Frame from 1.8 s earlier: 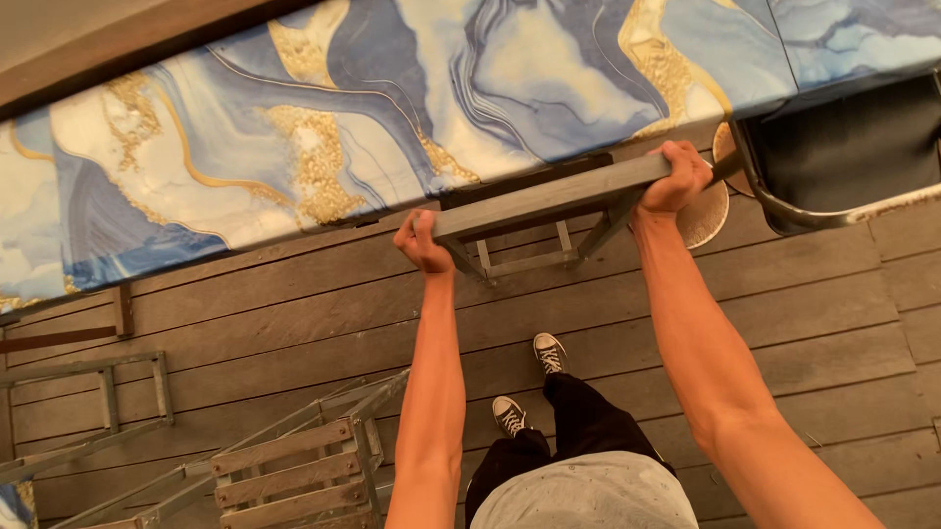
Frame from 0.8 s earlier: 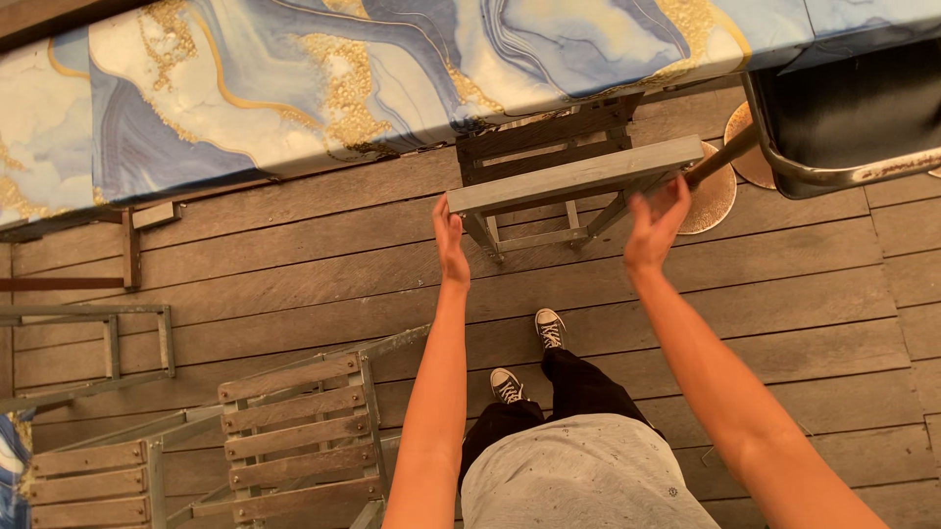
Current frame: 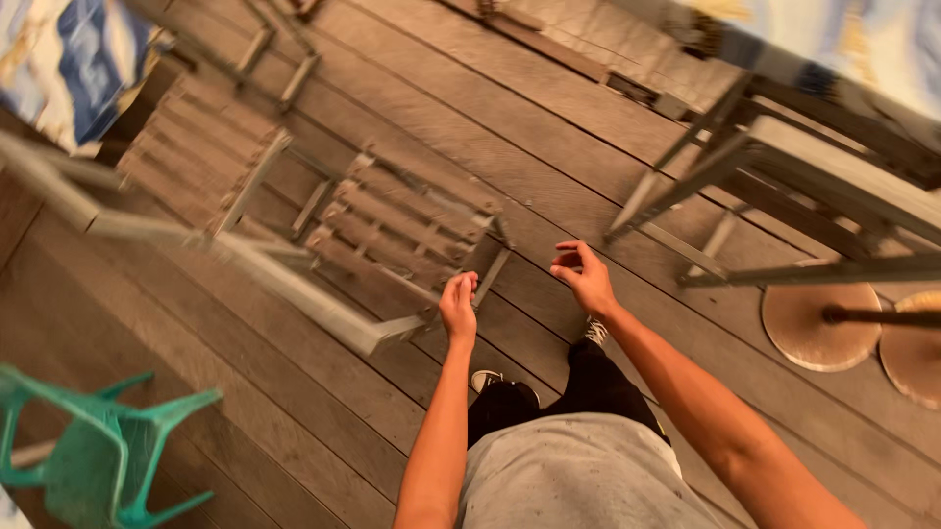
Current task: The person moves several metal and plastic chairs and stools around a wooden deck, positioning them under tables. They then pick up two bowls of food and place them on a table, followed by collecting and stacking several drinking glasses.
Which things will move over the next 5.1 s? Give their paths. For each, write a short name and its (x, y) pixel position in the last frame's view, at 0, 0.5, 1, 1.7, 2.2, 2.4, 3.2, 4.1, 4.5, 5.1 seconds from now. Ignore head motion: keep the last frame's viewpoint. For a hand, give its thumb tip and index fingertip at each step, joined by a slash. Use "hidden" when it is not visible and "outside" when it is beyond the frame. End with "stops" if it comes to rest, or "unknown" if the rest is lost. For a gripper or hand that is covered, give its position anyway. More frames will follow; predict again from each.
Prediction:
left hand: (462, 277)/(471, 273) (340, 334)/(350, 327) (208, 332)/(219, 320) (241, 244)/(256, 241) (267, 284)/(275, 279) (266, 288)/(267, 284) (298, 321)/(290, 307) (269, 333)/(265, 319) (319, 293)/(326, 283) (326, 294)/(329, 285)
right hand: (552, 270)/(557, 250) (352, 304)/(352, 291) (242, 318)/(243, 313) (251, 289)/(254, 287) (363, 358)/(365, 352) (356, 369)/(363, 366) (318, 332)/(325, 327) (308, 346)/(317, 351) (360, 325)/(360, 318) (354, 323)/(363, 316)

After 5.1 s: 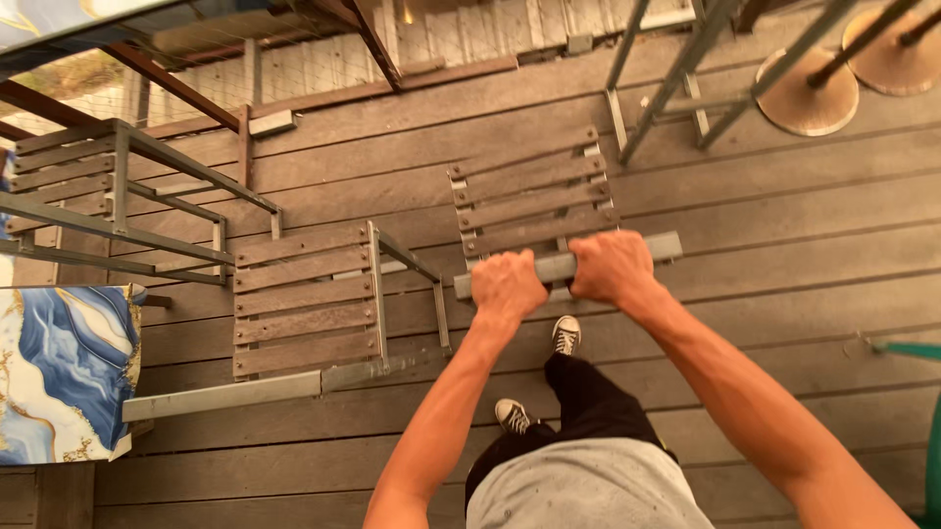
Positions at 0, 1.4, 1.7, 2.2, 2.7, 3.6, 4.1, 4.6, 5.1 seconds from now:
metal chair with wooden slat seat: (691, 73) (691, 73) (691, 73) (691, 73) (691, 73) (691, 73) (691, 73) (691, 73) (751, 25)
metal chair with wooden slat seat: (541, 213) (523, 0) (537, 11) (548, 7) outside stops
left hand: (533, 275)/(526, 269) outside outside outside outside outside outside outside outside
right hand: (584, 270)/(585, 260) outside outside outside outside outside (780, 27)/outside outside outside

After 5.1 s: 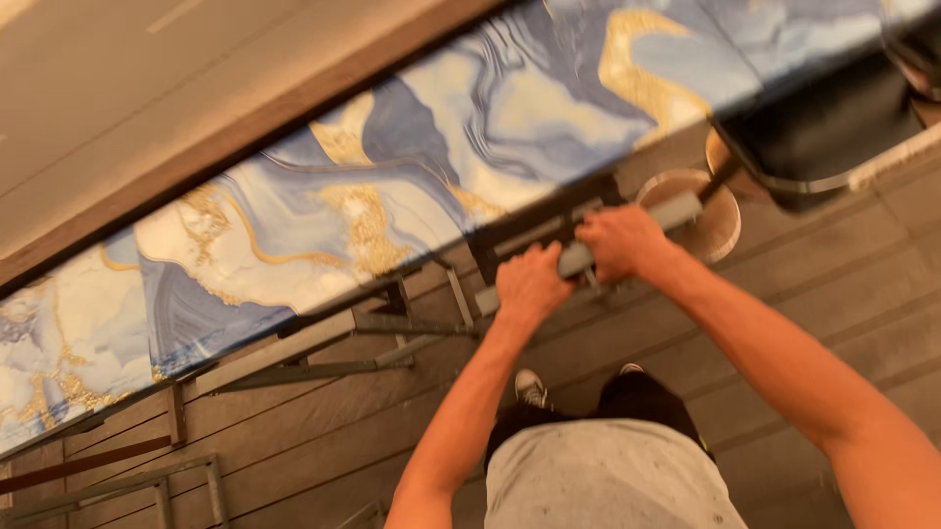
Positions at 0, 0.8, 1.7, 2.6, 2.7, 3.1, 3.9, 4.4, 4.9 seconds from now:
metal chair with wooden slat seat: (566, 247) (539, 232) (549, 237) (560, 213) stops
left hand: (577, 281)/(555, 257) (537, 223)/(513, 216) (542, 237)/(524, 211) (508, 359)/(501, 359) (470, 391)/(464, 387) outside outside outside outside
right hand: (600, 264)/(587, 241) (555, 213)/(553, 200) (576, 206)/(564, 186) (559, 316)/(548, 313) (525, 342)/(513, 339) outside outside outside outside

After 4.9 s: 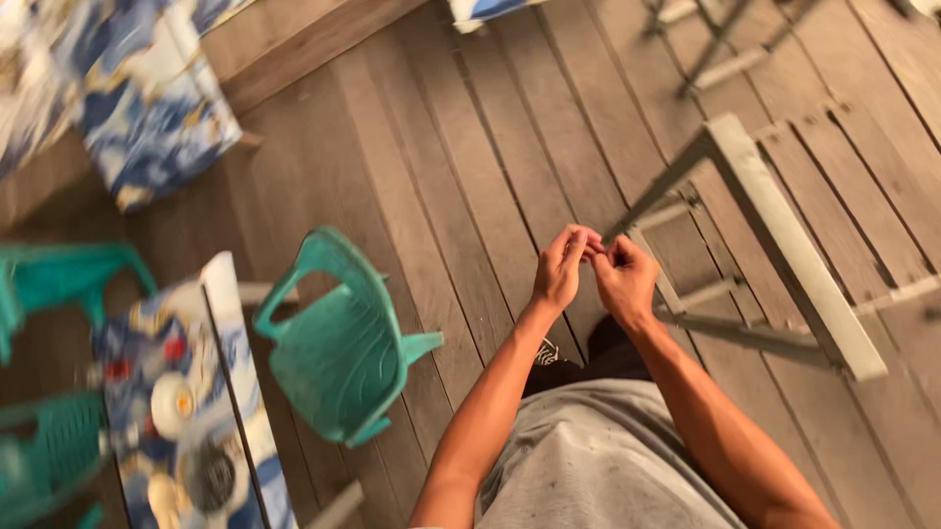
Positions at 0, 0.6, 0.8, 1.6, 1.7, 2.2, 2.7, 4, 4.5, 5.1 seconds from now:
metal chair with wooden slat seat: (801, 235) (833, 257) (816, 259) (868, 243) (900, 233) outside outside outside outside outside
left hand: (580, 232)/(595, 239) (773, 277)/(808, 239) (753, 283)/(774, 253) (885, 241)/(897, 212) outside outside outside outside outside outside
right hand: (601, 252)/(611, 266) (798, 281)/(832, 267) (772, 302)/(796, 292) (912, 276)/(935, 274) outside outside outside outside outside outside

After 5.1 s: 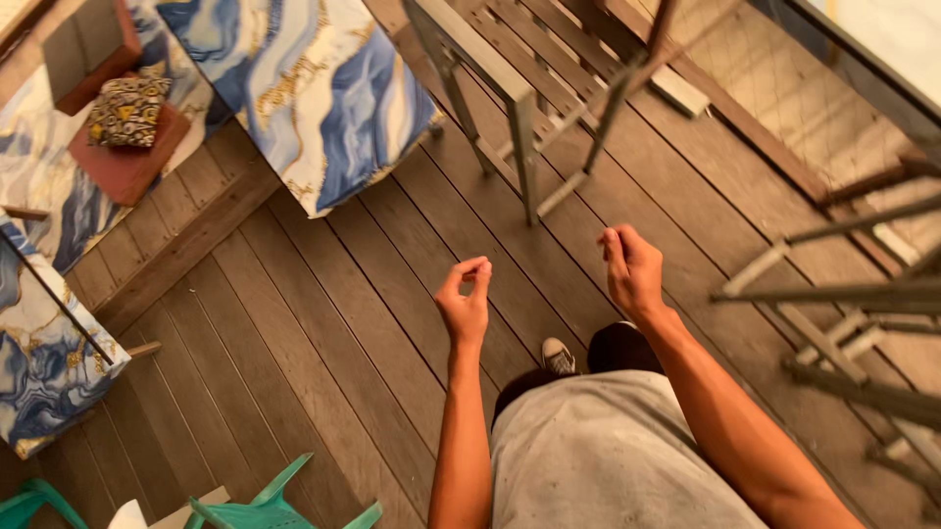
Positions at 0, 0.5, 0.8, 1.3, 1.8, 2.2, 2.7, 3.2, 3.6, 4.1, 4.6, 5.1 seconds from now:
metal chair with wooden slat seat: (537, 73) (537, 73) (537, 73) (556, 98) (589, 140) (680, 133) (721, 141) (740, 151) (746, 146) (735, 151) stops
left hand: (484, 262)/(482, 259) (465, 105)/(468, 102) (464, 75)/(461, 58) (467, 106)/(469, 84) (541, 116)/(541, 89) (652, 105)/(647, 70) (718, 103)/(742, 62) (762, 103)/(773, 63) (760, 98)/(789, 43) (753, 114)/(790, 78) (609, 249)/(603, 252) (507, 481)/(513, 474)
right hand: (607, 231)/(602, 240) (465, 128)/(467, 117) (470, 101)/(465, 61) (492, 131)/(506, 124) (552, 144)/(567, 145) (678, 133)/(692, 128) (763, 130)/(780, 120) (804, 133)/(818, 119) (818, 119)/(847, 84) (778, 139)/(840, 85) (585, 319)/(568, 325) (430, 505)/(425, 487)

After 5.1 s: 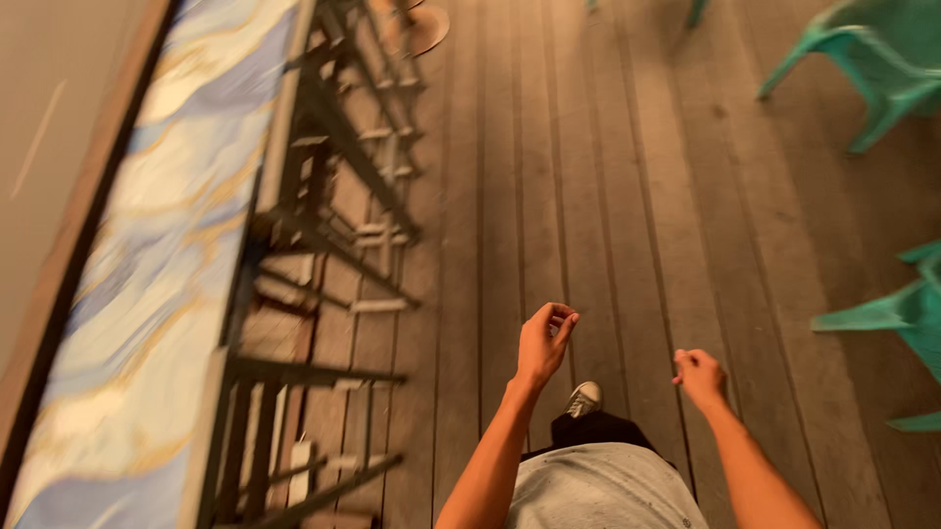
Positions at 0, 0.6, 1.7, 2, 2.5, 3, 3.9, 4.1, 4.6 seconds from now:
left hand: (577, 313)/(571, 314) (734, 316)/(736, 295) (793, 137)/(809, 67) (822, 88)/(833, 27) outside outside outside outside outside
right hand: (665, 330)/(665, 345) (798, 346)/(798, 345) (837, 171)/(876, 163) (872, 134)/(888, 133) (909, 32)/(910, 32) outside outside outside outside

